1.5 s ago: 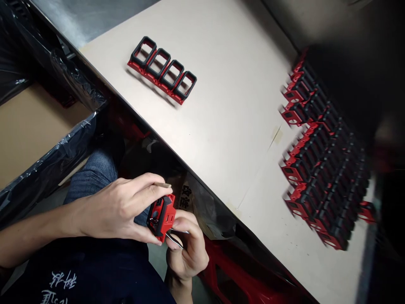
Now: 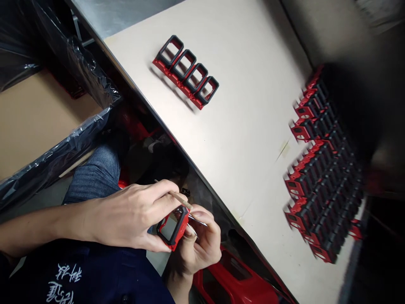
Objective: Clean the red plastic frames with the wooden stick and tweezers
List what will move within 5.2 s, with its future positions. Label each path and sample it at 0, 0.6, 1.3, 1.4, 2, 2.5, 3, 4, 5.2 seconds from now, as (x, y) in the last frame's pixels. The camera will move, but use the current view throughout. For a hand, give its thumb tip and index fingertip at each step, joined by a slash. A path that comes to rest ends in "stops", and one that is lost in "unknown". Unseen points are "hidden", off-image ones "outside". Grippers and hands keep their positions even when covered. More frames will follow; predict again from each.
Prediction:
metal clipper-style tweezers: (195, 221) (194, 224) (196, 227) (195, 227) (195, 228) (194, 227) (193, 227) (192, 228) (189, 230)
left hand: (173, 239)/(184, 211) (171, 237)/(184, 213) (170, 239)/(186, 214) (170, 239)/(186, 214) (164, 234)/(185, 211) (163, 234)/(186, 214) (163, 232)/(183, 216) (168, 242)/(182, 218) (166, 229)/(185, 209)

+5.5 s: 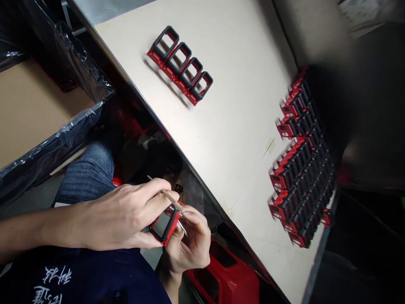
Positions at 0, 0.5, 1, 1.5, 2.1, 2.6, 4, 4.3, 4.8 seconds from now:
red and black plastic frame: (166, 223) (165, 222) (165, 221) (166, 216) (158, 211) (175, 233) (175, 237) stops
wooden stick: (166, 193) (165, 193) (164, 192) (162, 187) (158, 175) (159, 190) (174, 201) (173, 200) (171, 198)
metal clipper-style tweezers: (182, 224) (182, 223) (182, 221) (184, 224) (155, 274) (210, 250) (198, 245) (196, 244) (194, 243)
left hand: (159, 224)/(176, 205) (159, 225)/(176, 204) (151, 222)/(174, 202) (155, 220)/(178, 196) (153, 247)/(181, 182) (162, 234)/(204, 201) (174, 254)/(197, 216) (173, 250)/(196, 216) (171, 250)/(192, 214)
right hand: (176, 218)/(182, 210) (175, 214)/(180, 210) (173, 212)/(180, 210) (175, 220)/(180, 217) (151, 297)/(145, 273) (195, 245)/(205, 236) (183, 232)/(187, 225) (182, 230)/(185, 223) (179, 229)/(183, 221)

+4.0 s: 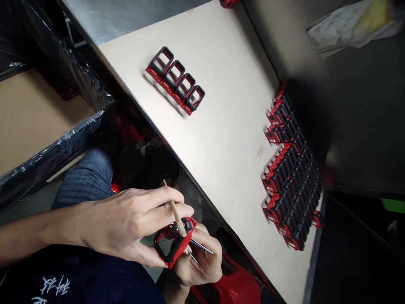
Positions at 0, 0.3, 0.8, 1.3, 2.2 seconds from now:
left hand: (174, 258)/(194, 219) (173, 254)/(194, 219) (171, 254)/(190, 218) (168, 254)/(189, 215) (171, 255)/(186, 213)
right hand: (182, 236)/(185, 229) (181, 234)/(184, 226) (178, 232)/(181, 224) (178, 227)/(181, 223) (175, 235)/(183, 227)

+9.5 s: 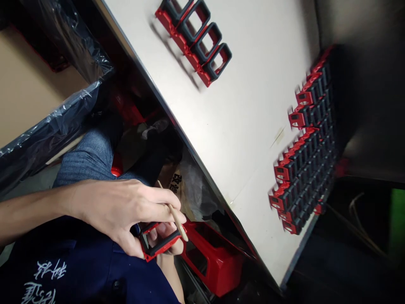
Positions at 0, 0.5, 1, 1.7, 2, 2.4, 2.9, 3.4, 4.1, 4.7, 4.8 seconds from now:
red and black plastic frame: (159, 239) (160, 222) (152, 208) (154, 206) (154, 204) (154, 205) (154, 212) (184, 284) (165, 220) (163, 221) (159, 214)
wooden stick: (171, 208) (167, 188) (166, 179) (169, 181) (171, 184) (168, 181) (173, 188) (188, 228) (181, 195) (172, 184) (190, 192)
metal clipper-style tweezers: hidden hidden hidden hidden (220, 251) (212, 245) (221, 252) (260, 261) (217, 244) (179, 221) (192, 224)
left hand: (148, 249)/(164, 239) (138, 243)/(191, 206) (128, 256)/(183, 189) (128, 258)/(181, 191) (131, 255)/(181, 188) (127, 253)/(180, 190) (127, 273)/(183, 198) outside/(224, 282) (136, 293)/(192, 203) (141, 288)/(189, 204) (143, 275)/(185, 197)

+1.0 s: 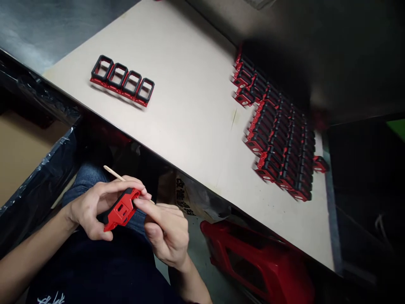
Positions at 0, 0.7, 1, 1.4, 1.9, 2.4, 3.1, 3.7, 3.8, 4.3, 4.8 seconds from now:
red and black plastic frame: (121, 210) (123, 208) (122, 206) (123, 207) (123, 213) (135, 253) (128, 215) (127, 217) (124, 212) (124, 215) (133, 231)
wooden stick: (128, 184) (131, 185) (133, 186) (131, 185) (135, 190) (140, 213) (139, 192) (142, 188) (165, 191) (206, 208) (213, 259)
metal clipper-style tweezers: hidden hidden (181, 229) (177, 227) (187, 231) (220, 229) (185, 226) (164, 220) (174, 220) (198, 221) (202, 257)
left hand: (108, 257)/(143, 188) (104, 255)/(145, 190) (106, 251)/(144, 188) (105, 252)/(145, 190) (104, 267)/(148, 195) (137, 273)/(171, 246) (103, 272)/(154, 197) (111, 270)/(152, 199) (111, 261)/(149, 194) (111, 266)/(146, 194) (123, 276)/(154, 201)
right hand: (146, 225)/(129, 203) (140, 225)/(123, 218) (159, 224)/(143, 237) (153, 212)/(137, 211) (170, 214)/(161, 227) (202, 213)/(189, 211) (161, 210)/(156, 212) (147, 207)/(147, 218) (154, 207)/(154, 218) (180, 210)/(172, 208) (177, 239)/(167, 227)

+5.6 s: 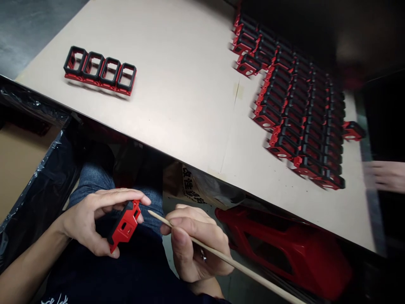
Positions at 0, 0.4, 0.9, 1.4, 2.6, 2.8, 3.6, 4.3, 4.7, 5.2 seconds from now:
red and black plastic frame: (125, 225) (124, 227) (123, 228) (124, 228) (116, 211) (116, 211) (119, 206) (118, 200) (124, 198) (126, 197)
wooden stick: (215, 253) (203, 255) (203, 255) (204, 259) (228, 238) (227, 230) (188, 201) (178, 198) (166, 187) (149, 187)
metal clipper-style tweezers: (202, 254) (186, 250) (181, 251) (185, 254) (191, 237) (191, 236) (174, 228) (170, 223) (166, 210) (155, 206)
left hand: (120, 266)/(142, 194) (119, 271)/(146, 197) (117, 278)/(146, 195) (119, 278)/(148, 198) (106, 261)/(139, 184) (105, 259)/(138, 184) (107, 253)/(136, 182) (111, 243)/(134, 175) (119, 233)/(136, 172) (124, 227)/(138, 171)
right hand: (174, 226)/(163, 222) (159, 228)/(148, 225) (163, 229)/(148, 225) (162, 231)/(152, 227) (168, 226)/(152, 224) (167, 225)/(152, 225) (153, 216)/(136, 215) (150, 212)/(130, 206) (146, 200)/(134, 210) (135, 199)/(130, 208)

